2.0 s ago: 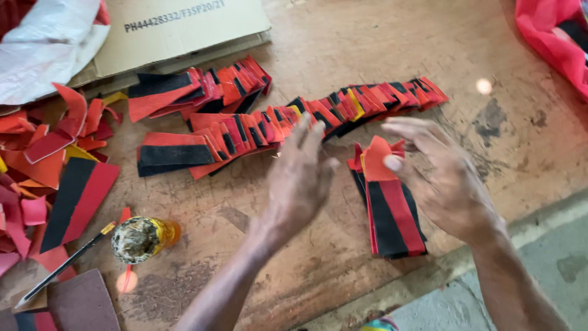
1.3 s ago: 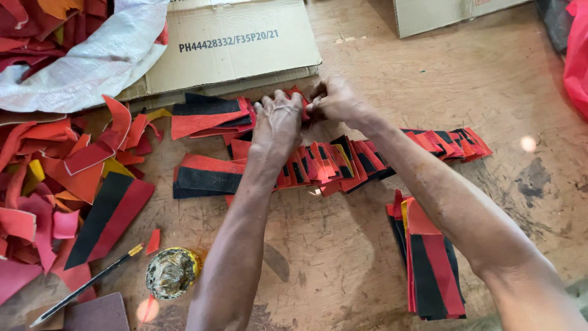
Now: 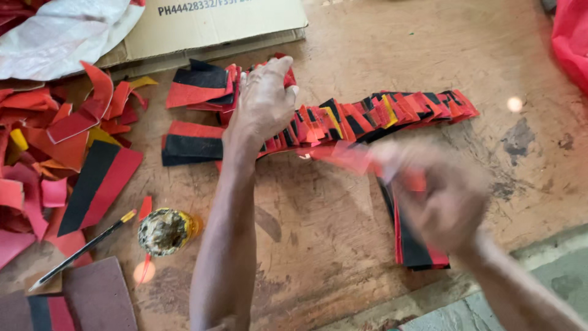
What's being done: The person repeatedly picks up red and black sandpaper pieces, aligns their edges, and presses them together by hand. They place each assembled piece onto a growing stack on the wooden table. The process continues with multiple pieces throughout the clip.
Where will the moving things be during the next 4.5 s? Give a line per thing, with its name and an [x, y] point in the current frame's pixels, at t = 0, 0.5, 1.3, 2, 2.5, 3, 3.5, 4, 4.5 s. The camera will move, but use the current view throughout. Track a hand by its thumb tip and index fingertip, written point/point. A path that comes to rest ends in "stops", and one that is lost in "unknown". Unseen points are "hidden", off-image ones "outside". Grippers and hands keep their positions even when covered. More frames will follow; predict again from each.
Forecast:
orange and black sandpaper piece: [349, 158] [295, 253] [309, 283] [294, 277] [294, 261] [305, 276] [317, 280] stops
small dark red sandpaper piece: hidden [307, 298] [351, 313] [362, 256] [360, 258] [357, 263] [361, 264] stops
left hand: [288, 96]/[284, 69] [297, 100]/[305, 73] [309, 284]/[314, 260] [303, 264]/[312, 239] [292, 254]/[303, 223] [316, 264]/[323, 252] [327, 264]/[336, 254] stops
right hand: [390, 175]/[393, 164] [330, 307]/[313, 280] [371, 323]/[370, 311] [358, 250]/[350, 233] [351, 247]/[347, 234] [349, 247]/[342, 238] [347, 250]/[342, 242] [346, 253]/[342, 245] [341, 254]/[339, 246]

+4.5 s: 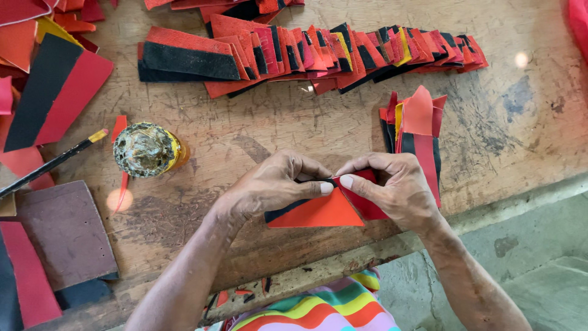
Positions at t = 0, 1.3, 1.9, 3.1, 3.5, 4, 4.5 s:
orange and black sandpaper piece: [315, 207] [334, 171] [368, 189] [368, 182] [370, 187] [369, 183] [365, 190]
small dark red sandpaper piece: [365, 197] [354, 124] [332, 134] [335, 122] [330, 123] [335, 122] [327, 139]
left hand: [328, 191]/[336, 183] [328, 157]/[333, 144] [336, 165]/[331, 139] [334, 150]/[326, 131] [334, 149]/[323, 129] [332, 150]/[326, 131] [333, 165]/[330, 135]
right hand: [345, 182]/[341, 174] [376, 156]/[388, 106] [344, 167]/[343, 156] [346, 154]/[344, 139] [350, 149]/[340, 151] [346, 154]/[344, 144] [341, 167]/[338, 157]

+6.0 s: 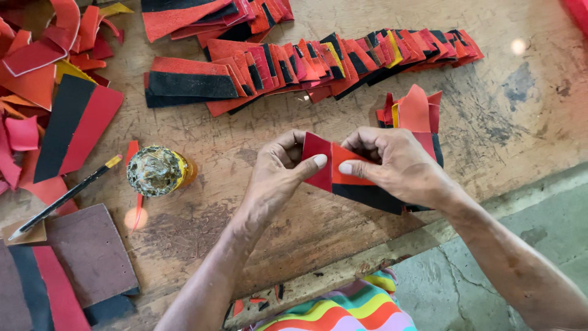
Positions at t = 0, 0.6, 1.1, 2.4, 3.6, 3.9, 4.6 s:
small dark red sandpaper piece: [317, 159] [314, 172] [313, 176] [321, 182] [322, 178] [323, 177] [327, 176]
left hand: [323, 158]/[320, 146] [319, 159]/[319, 144] [320, 163]/[320, 147] [324, 170]/[326, 147] [327, 171]/[327, 146] stops
right hand: [342, 165]/[341, 153] [340, 164]/[341, 160] [336, 168]/[343, 164] [338, 174]/[342, 167] [340, 171]/[348, 168] [339, 173]/[344, 169] [349, 173]/[352, 176]

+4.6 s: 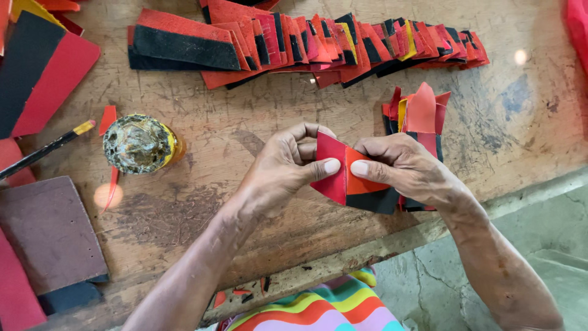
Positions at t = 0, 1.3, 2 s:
right hand: [356, 169]/[355, 172] [357, 169]/[366, 176] [352, 172]/[362, 166]

